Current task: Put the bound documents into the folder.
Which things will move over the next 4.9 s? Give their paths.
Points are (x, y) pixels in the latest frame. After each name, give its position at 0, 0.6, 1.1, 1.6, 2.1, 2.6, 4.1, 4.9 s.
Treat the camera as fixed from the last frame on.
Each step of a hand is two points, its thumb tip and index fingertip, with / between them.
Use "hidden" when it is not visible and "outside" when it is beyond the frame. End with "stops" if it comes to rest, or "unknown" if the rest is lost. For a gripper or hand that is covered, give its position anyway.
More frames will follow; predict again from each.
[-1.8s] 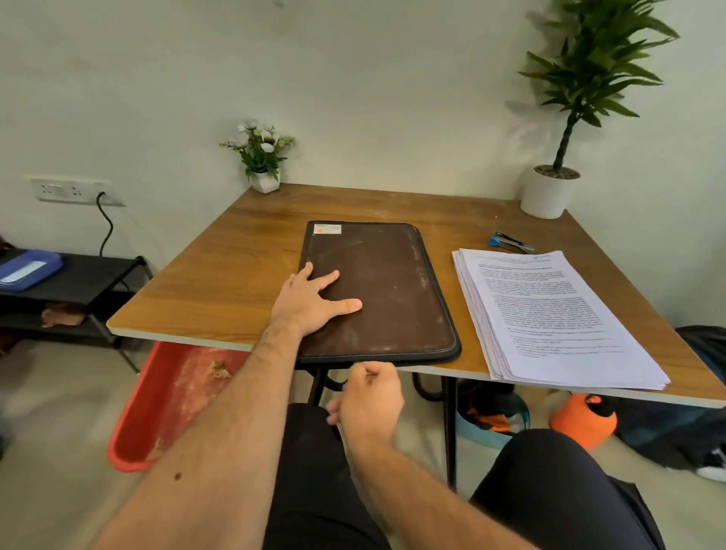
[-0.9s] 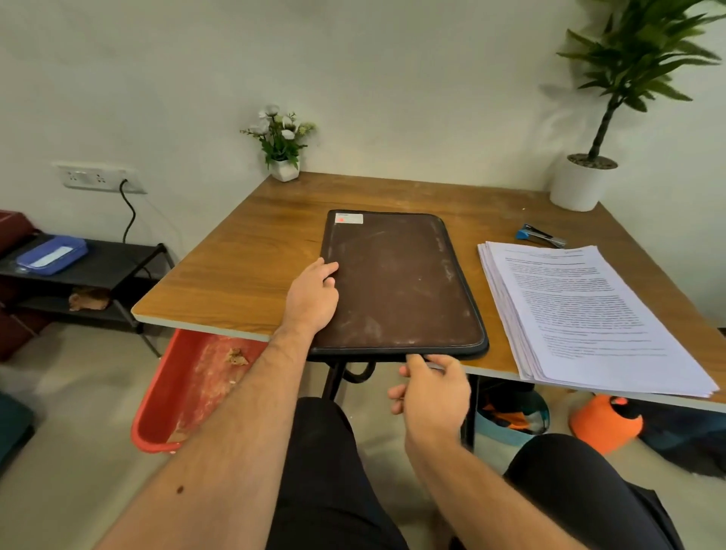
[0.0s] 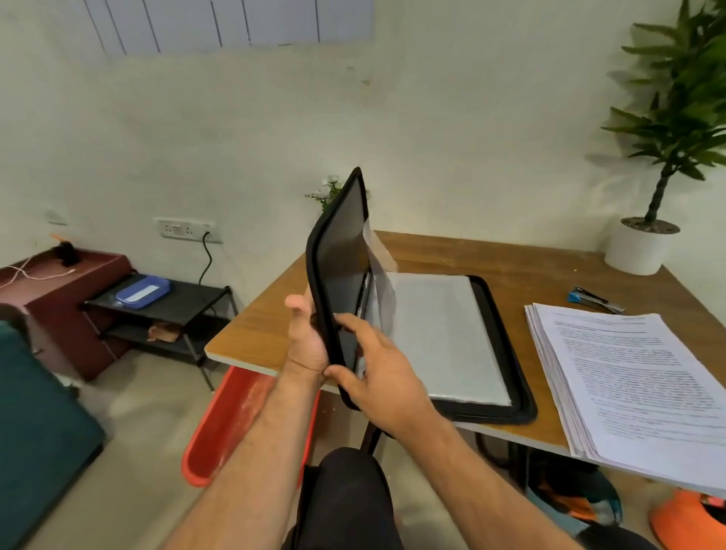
brown zip folder with clear sleeves: (383, 318) (363, 321) (385, 322) (384, 328) (381, 324) (391, 329) (414, 321) (414, 321)
left hand: (308, 286)/(344, 280) (267, 314)/(250, 317) (290, 327)/(260, 337) (302, 360)/(269, 339) (433, 383)/(417, 344) (455, 391)/(436, 350) (553, 310)/(548, 288) (571, 301)/(556, 294)
right hand: (327, 366)/(335, 311) (403, 391)/(406, 350) (430, 380)/(430, 366) (431, 387)/(434, 375) (465, 394)/(459, 382) (480, 394)/(471, 381) (647, 368)/(638, 357) (637, 367)/(628, 356)

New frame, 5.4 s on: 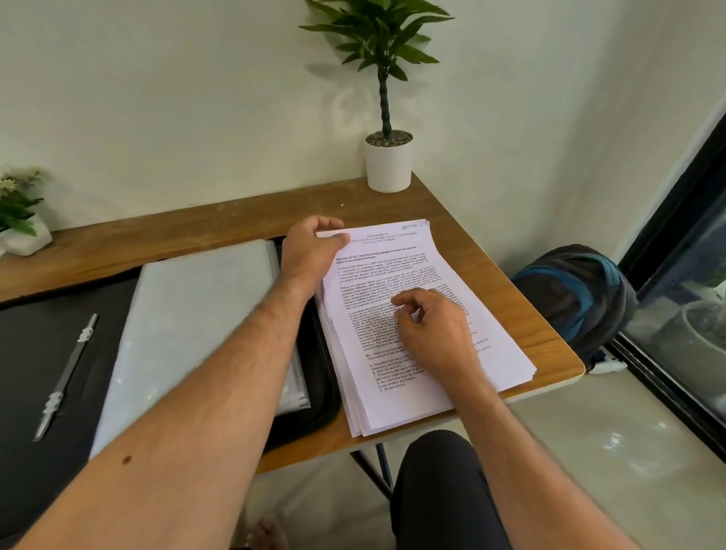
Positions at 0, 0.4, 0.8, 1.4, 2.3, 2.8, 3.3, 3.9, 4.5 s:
stapled document with dense text: (411, 315) (413, 318) (413, 324) (410, 321) (413, 318) (410, 319) (324, 323) (211, 398) (200, 398)
left hand: (346, 236)/(340, 222) (339, 260)/(341, 243) (346, 271)/(346, 254) (334, 269)/(325, 239) (345, 274)/(341, 250) (352, 279)/(349, 261) (252, 283)/(256, 258) (183, 373)/(194, 356) (194, 354)/(180, 312)
right hand: (401, 306)/(391, 297) (404, 308)/(395, 298) (396, 312)/(398, 283) (397, 312)/(398, 284) (392, 313)/(390, 293) (395, 307)/(391, 290) (379, 273)/(400, 249) (270, 375)/(253, 349) (216, 367)/(255, 294)

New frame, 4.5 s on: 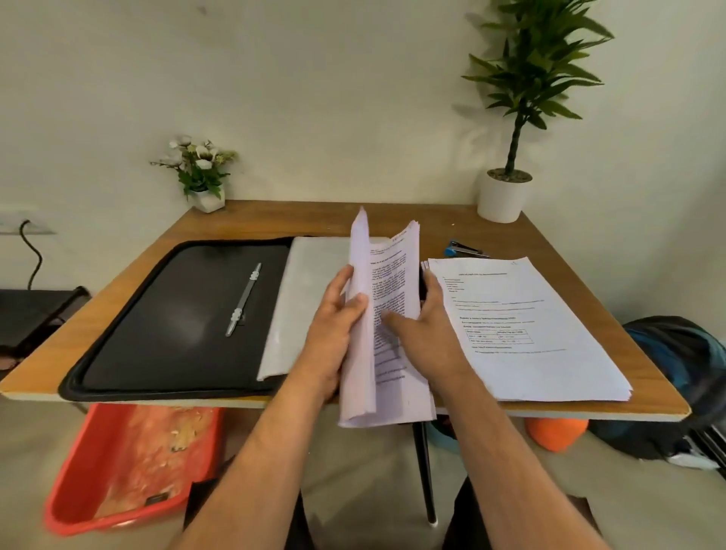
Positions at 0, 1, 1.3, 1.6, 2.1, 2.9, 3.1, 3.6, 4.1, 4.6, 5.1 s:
stapled document with dense text: (383, 323) (414, 360) (409, 362) (422, 359) (408, 387) (380, 470) (403, 461) (351, 398) (335, 407) (337, 365) (344, 332)
left hand: (367, 298)/(357, 267) (352, 353)/(374, 331) (339, 356)/(348, 347) (307, 347)/(326, 339) (317, 332)/(315, 336) (380, 304)/(355, 295) (361, 294)/(364, 287) (382, 298)/(370, 284) (385, 312)/(376, 314) (385, 317)/(382, 313) (388, 305)/(392, 305)
right hand: (381, 311)/(413, 267) (400, 358)/(407, 328) (406, 343)/(406, 327) (419, 343)/(417, 326) (399, 380)/(391, 360) (361, 450)/(362, 405) (379, 436)/(382, 392) (348, 350)/(359, 357) (330, 443)/(325, 367) (323, 436)/(331, 364) (364, 351)/(359, 341)

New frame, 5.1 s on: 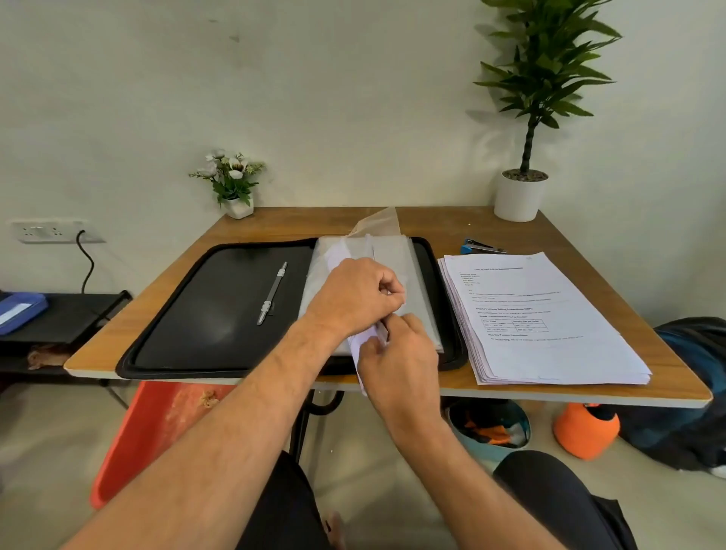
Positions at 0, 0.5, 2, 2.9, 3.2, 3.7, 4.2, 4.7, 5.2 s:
stapled document with dense text: (358, 318) (350, 298) (349, 294) (356, 293) (358, 294) (363, 291) stops
left hand: (399, 294)/(402, 295) (390, 285)/(392, 288) (410, 302)/(410, 303) (421, 306)/(417, 307) (419, 317)/(421, 314) (305, 300)/(329, 293) (318, 312)/(324, 287) (301, 316)/(318, 285) (298, 310)/(311, 286)
right hand: (376, 335)/(372, 326) (344, 348)/(367, 305) (383, 348)/(391, 317) (408, 339)/(400, 341) (409, 326)/(433, 306) (395, 333)/(410, 298) (395, 328)/(425, 298) (396, 328)/(401, 317) (390, 325)/(397, 322)

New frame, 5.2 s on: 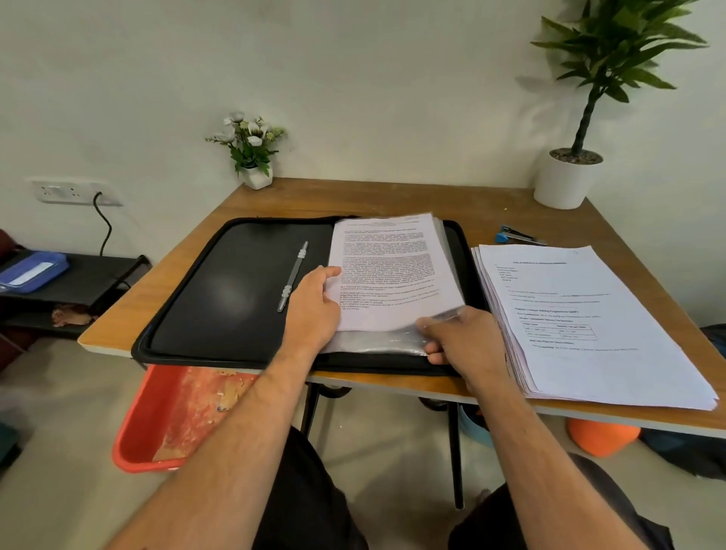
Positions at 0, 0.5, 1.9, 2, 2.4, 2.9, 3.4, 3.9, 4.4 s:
stapled document with dense text: (391, 271) (392, 273) (272, 243) (275, 266) (268, 268) (259, 275) stops
left hand: (321, 295)/(335, 269) (325, 299)/(347, 282) (237, 292)/(233, 266) (226, 309)/(225, 302) (229, 319)/(161, 294) (336, 302)/(341, 262) (485, 297)/(487, 278) (497, 284)/(485, 259) (501, 286)/(491, 264)
right hand: (420, 319)/(427, 316) (411, 316)/(421, 314) (300, 288)/(297, 274) (299, 311)/(296, 293) (297, 321)/(289, 313) (358, 305)/(346, 289) (574, 307)/(563, 293) (605, 315)/(627, 292) (631, 306)/(625, 302)

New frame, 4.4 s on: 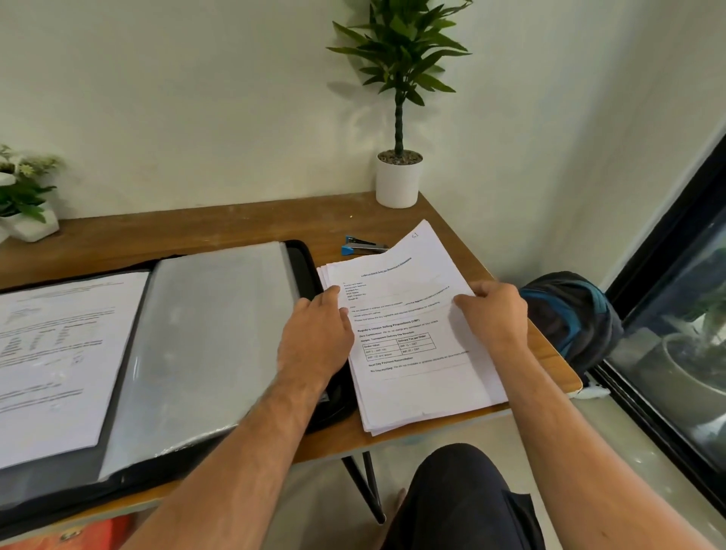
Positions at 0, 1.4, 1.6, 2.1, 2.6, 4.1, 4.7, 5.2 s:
stapled document with a small table: (414, 329) (425, 323) (423, 323) (388, 330) (251, 372) (222, 382) (261, 374) (262, 366)
left hand: (347, 303)/(334, 280) (349, 270)/(343, 266) (356, 280)/(351, 269) (308, 276)/(309, 250) (169, 322)/(193, 304) (176, 328)/(192, 312) (248, 325)/(237, 297) (240, 345)/(237, 315)
right hand: (463, 294)/(457, 292) (465, 295)/(466, 290) (464, 296)/(465, 292) (470, 272)/(455, 280) (312, 323)/(303, 309) (279, 347)/(315, 285) (291, 336)/(279, 332) (275, 350)/(274, 331)

